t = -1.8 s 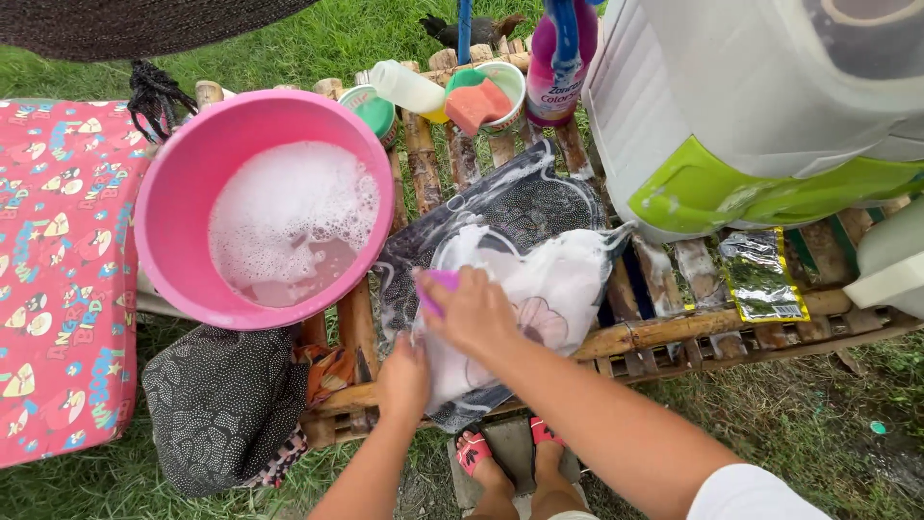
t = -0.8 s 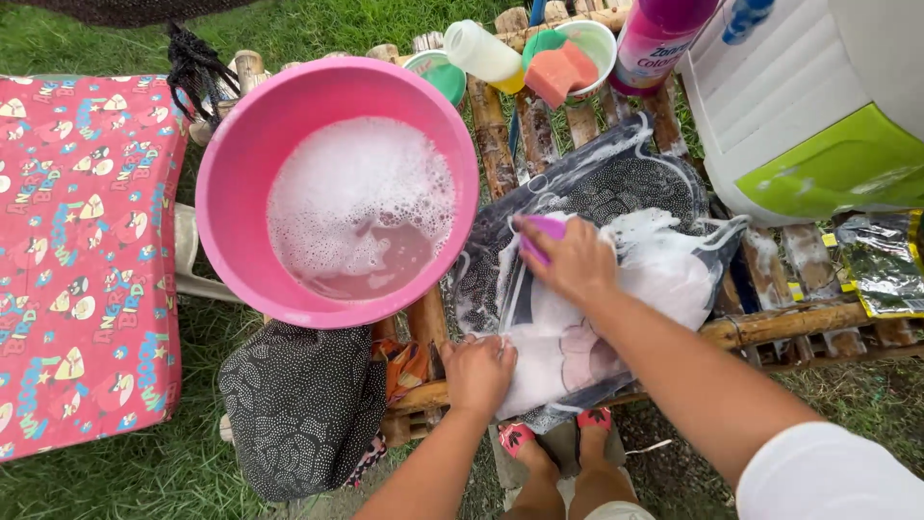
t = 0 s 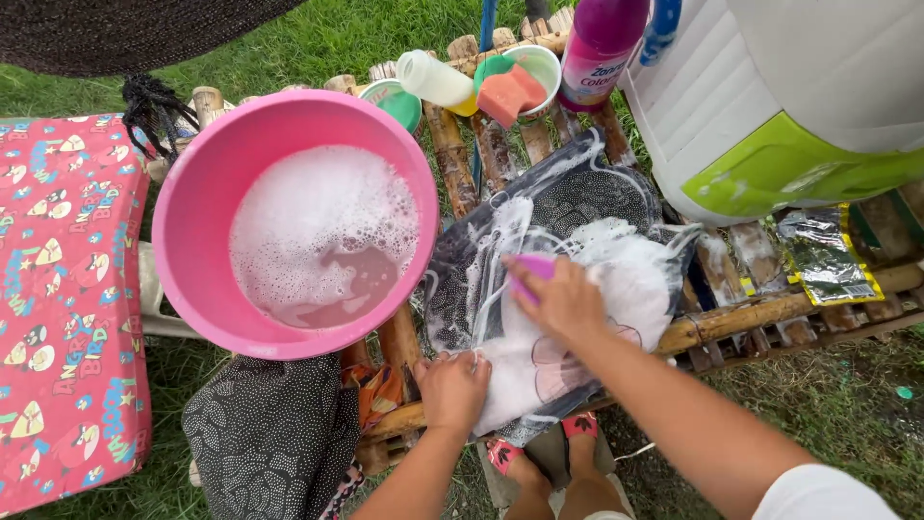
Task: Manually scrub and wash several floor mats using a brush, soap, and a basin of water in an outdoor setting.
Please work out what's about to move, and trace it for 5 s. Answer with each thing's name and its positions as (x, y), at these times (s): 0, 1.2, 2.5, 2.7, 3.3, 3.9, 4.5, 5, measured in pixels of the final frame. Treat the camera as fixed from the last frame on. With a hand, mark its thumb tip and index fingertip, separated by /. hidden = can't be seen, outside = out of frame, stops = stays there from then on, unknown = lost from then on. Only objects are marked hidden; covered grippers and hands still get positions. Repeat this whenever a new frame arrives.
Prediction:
navy floor mat with pink flowers and lettering: (556, 289) (573, 291) (564, 270) (560, 240) (580, 279) (574, 273) stops
purple scrub brush: (533, 273) (761, 256) (795, 269) stops
left hand: (484, 360)/(475, 369) (521, 315)/(528, 299) (648, 317)/(599, 264) (578, 240)/(568, 229) (567, 363)/(533, 333) (484, 353)/(473, 353) (341, 236)/(370, 246) (531, 284)/(512, 278)
right hand: (509, 299)/(502, 265) (733, 264)/(763, 227) (634, 245)/(629, 225) (644, 245)/(617, 228) (688, 252)/(675, 234) (658, 216)/(665, 175) (666, 242)/(641, 241) (600, 241)/(593, 245)

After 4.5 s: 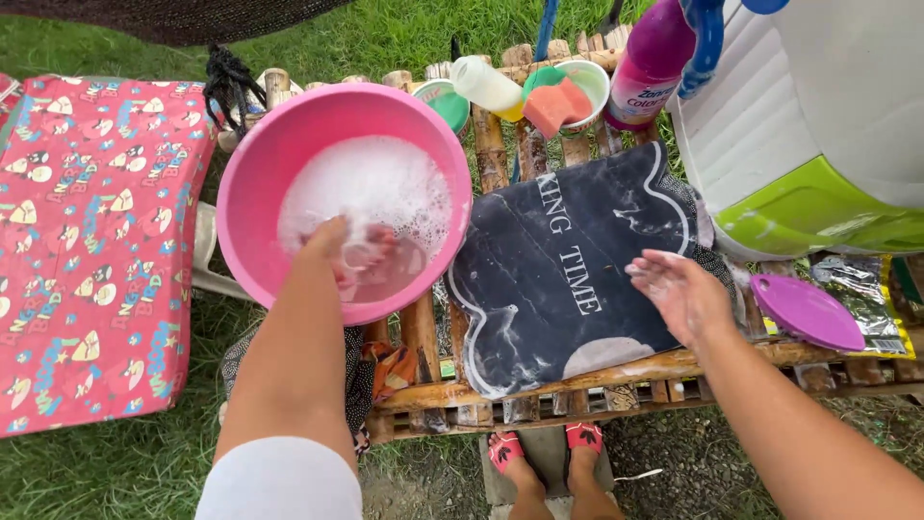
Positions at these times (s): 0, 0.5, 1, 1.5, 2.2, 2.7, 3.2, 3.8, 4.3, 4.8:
navy floor mat with pink flowers and lettering: (575, 270) (575, 270) (575, 269) (565, 271) (583, 265) (585, 267) (589, 270) (589, 272) (593, 301) (612, 290)
purple scrub brush: (806, 312) (806, 312) (754, 294) (578, 303) (527, 364) (499, 370) (513, 322) (533, 179) (508, 252) (490, 346)
left hand: (353, 204)/(380, 219) (531, 280)/(514, 272) (477, 353)/(460, 351) (476, 386)/(473, 385) (478, 368)/(482, 374) (481, 375)/(487, 382) (479, 383)/(487, 383) (498, 381)/(493, 388) (538, 441)/(545, 441) (556, 441)/(554, 454)
right hand: (675, 258)/(650, 254) (607, 247)/(600, 251) (744, 318)/(772, 281) (557, 310)/(609, 298) (506, 366)/(541, 337) (495, 385)/(497, 340) (502, 348)/(489, 307) (509, 215)/(504, 185) (498, 274)/(483, 239) (492, 370)/(463, 339)

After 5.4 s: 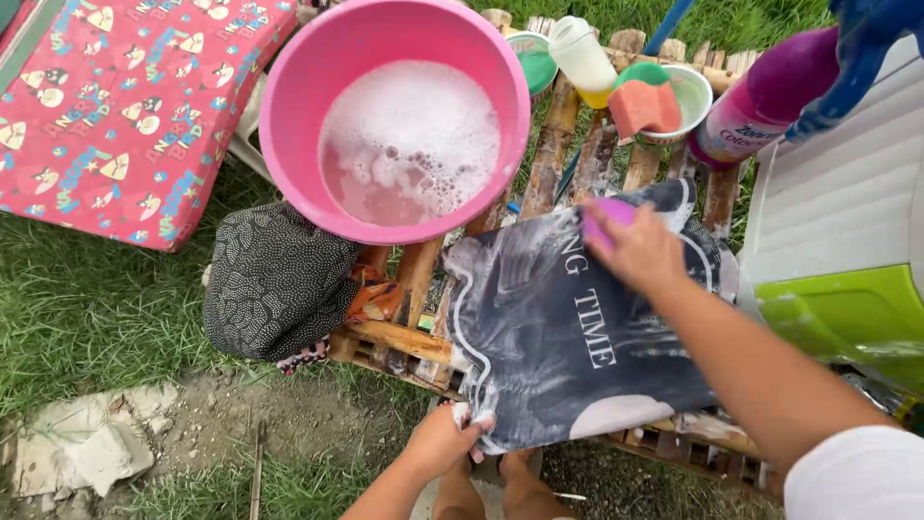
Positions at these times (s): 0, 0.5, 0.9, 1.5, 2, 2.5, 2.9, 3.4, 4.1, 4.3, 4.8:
navy floor mat with pink flowers and lettering: (585, 315) (589, 306) (572, 308) (579, 325) (577, 320) (563, 308) (529, 295) (534, 318) (548, 323) (583, 329) (592, 342)
purple scrub brush: (608, 221) (671, 164) (612, 153) (635, 160) (649, 165) (724, 278) (648, 194) (560, 198) (798, 397) (822, 464) (822, 464)
left hand: (490, 425)/(482, 435) (442, 261)/(434, 251) (444, 246)/(441, 247) (447, 255)/(439, 235) (464, 255)/(453, 219) (467, 277)/(456, 291) (417, 295)/(406, 296) (429, 304)/(412, 306) (600, 318)/(606, 295) (690, 450)/(693, 416) (539, 298)/(533, 265)
right hand: (587, 245)/(586, 205) (642, 186)/(662, 154) (593, 189)/(609, 154) (620, 177)/(657, 146) (616, 183)/(653, 154) (667, 276)/(716, 257) (595, 214)/(623, 184) (522, 227)/(542, 191) (729, 357)/(774, 342) (692, 358)/(688, 344) (761, 304)/(762, 287)

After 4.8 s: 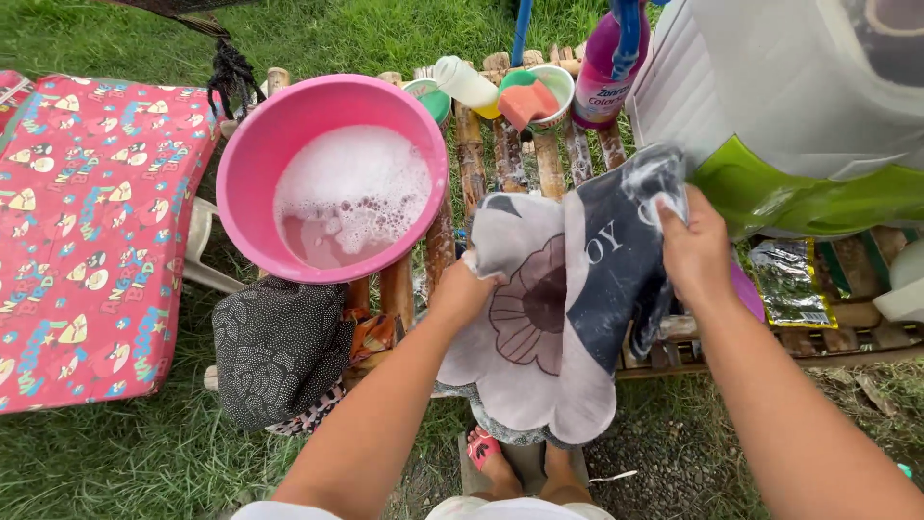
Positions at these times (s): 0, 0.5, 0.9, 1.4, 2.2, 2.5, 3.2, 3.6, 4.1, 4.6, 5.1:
navy floor mat with pink flowers and lettering: (563, 296) (541, 251) (552, 254) (552, 254) (532, 266) (557, 261) (531, 264) (545, 262) (544, 265) (549, 270) (545, 258)
purple scrub brush: (745, 293) (745, 293) (706, 244) (611, 196) (525, 181) (454, 277) (616, 276) (555, 290) (465, 234) (536, 210) (649, 182)
left hand: (505, 279)/(490, 258) (418, 299)/(409, 269) (328, 222)/(332, 235) (403, 181)/(398, 191) (428, 307)/(395, 274) (407, 308)/(402, 273) (410, 360)/(408, 342) (412, 370)/(395, 358) (403, 372)/(388, 365) (405, 362)/(390, 362) (431, 233)/(434, 218)
right hand: (661, 204)/(657, 192) (669, 251)/(666, 217) (708, 281)/(720, 241) (628, 250)/(608, 224) (545, 237)/(540, 203) (466, 327)/(460, 289) (619, 292)/(643, 262) (587, 301)/(601, 268) (496, 262)/(515, 241) (525, 258)/(525, 230) (622, 235)/(670, 204)

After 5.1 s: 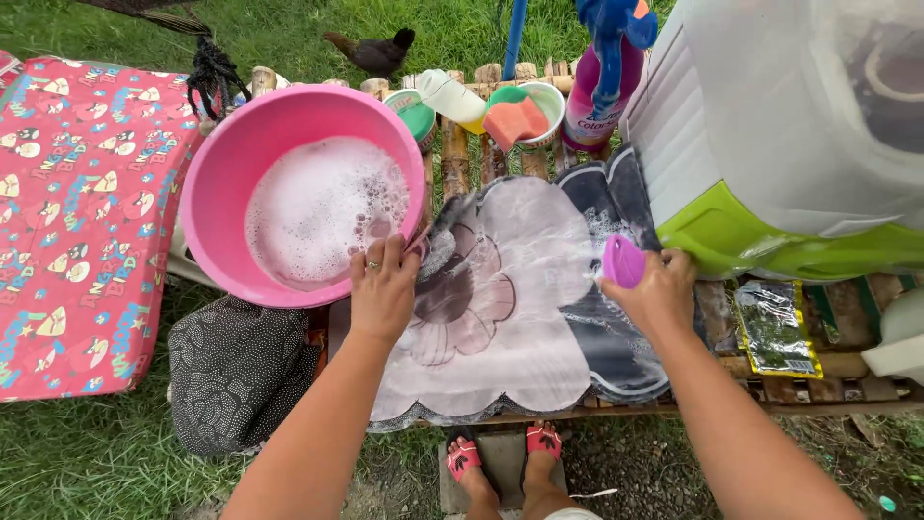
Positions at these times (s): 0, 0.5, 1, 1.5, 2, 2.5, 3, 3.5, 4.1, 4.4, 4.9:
navy floor mat with pink flowers and lettering: (527, 296) (503, 296) (515, 344) (515, 350) (528, 376) (524, 301) (534, 331) (538, 346) (532, 342) (515, 351) (520, 347)
purple scrub brush: (622, 261) (634, 279) (697, 332) (730, 343) (714, 380) (708, 297) (371, 353) (400, 355) (342, 400) (649, 331) (584, 323)
left hand: (406, 272)/(410, 257) (330, 312)/(347, 307) (328, 380)/(337, 374) (294, 373)/(314, 370) (353, 371)/(340, 378) (335, 353)/(323, 363) (343, 360)/(339, 365) (348, 366)/(340, 373) (340, 366)/(335, 375) (342, 369)/(336, 379) (335, 369)/(330, 380)
right hand: (606, 281)/(657, 252) (629, 261)/(643, 253) (693, 301)/(688, 306) (731, 315)/(734, 310) (715, 348)/(736, 341) (708, 259)/(725, 251) (370, 380)/(366, 339) (398, 355)/(424, 329) (346, 430)/(341, 387) (624, 336)/(645, 307) (576, 319)/(588, 300)

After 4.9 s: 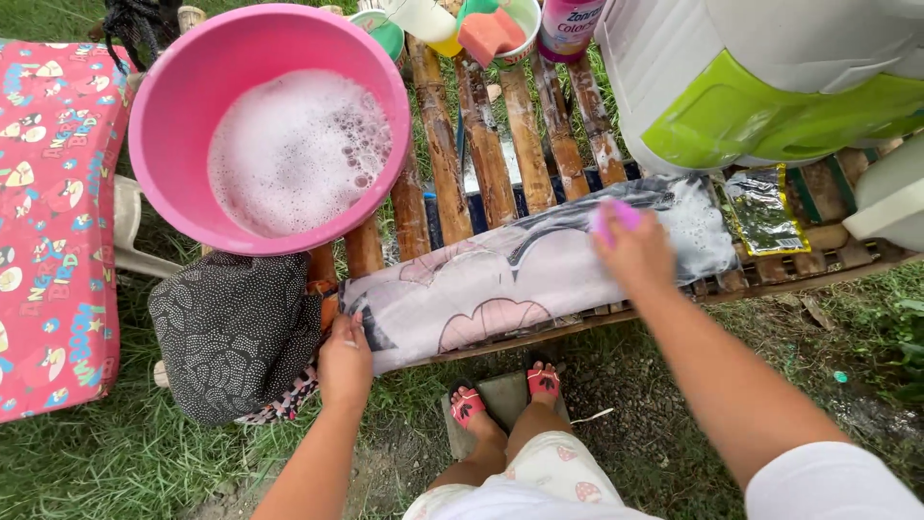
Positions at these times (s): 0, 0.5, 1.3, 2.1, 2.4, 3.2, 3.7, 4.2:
navy floor mat with pink flowers and lettering: (537, 272) (531, 283) (582, 233) (539, 282) (553, 285) (578, 312) (558, 244) (586, 251)
purple scrub brush: (615, 221) (719, 232) (855, 179) (796, 214) (819, 217) (819, 217) (819, 217) hidden
left hand: (360, 317)/(355, 330) (384, 331)/(375, 315) (356, 280)/(356, 260) (388, 381)/(375, 374) (384, 365)/(380, 373) (380, 357)/(377, 333) (407, 315)/(396, 306) (384, 308)/(387, 313)
right hand: (593, 231)/(600, 213) (692, 214)/(694, 205) (811, 177)/(814, 125) (759, 227)/(785, 195) (742, 242)/(752, 262) (791, 256)/(777, 257) (715, 177)/(741, 179) (784, 170)/(778, 150)

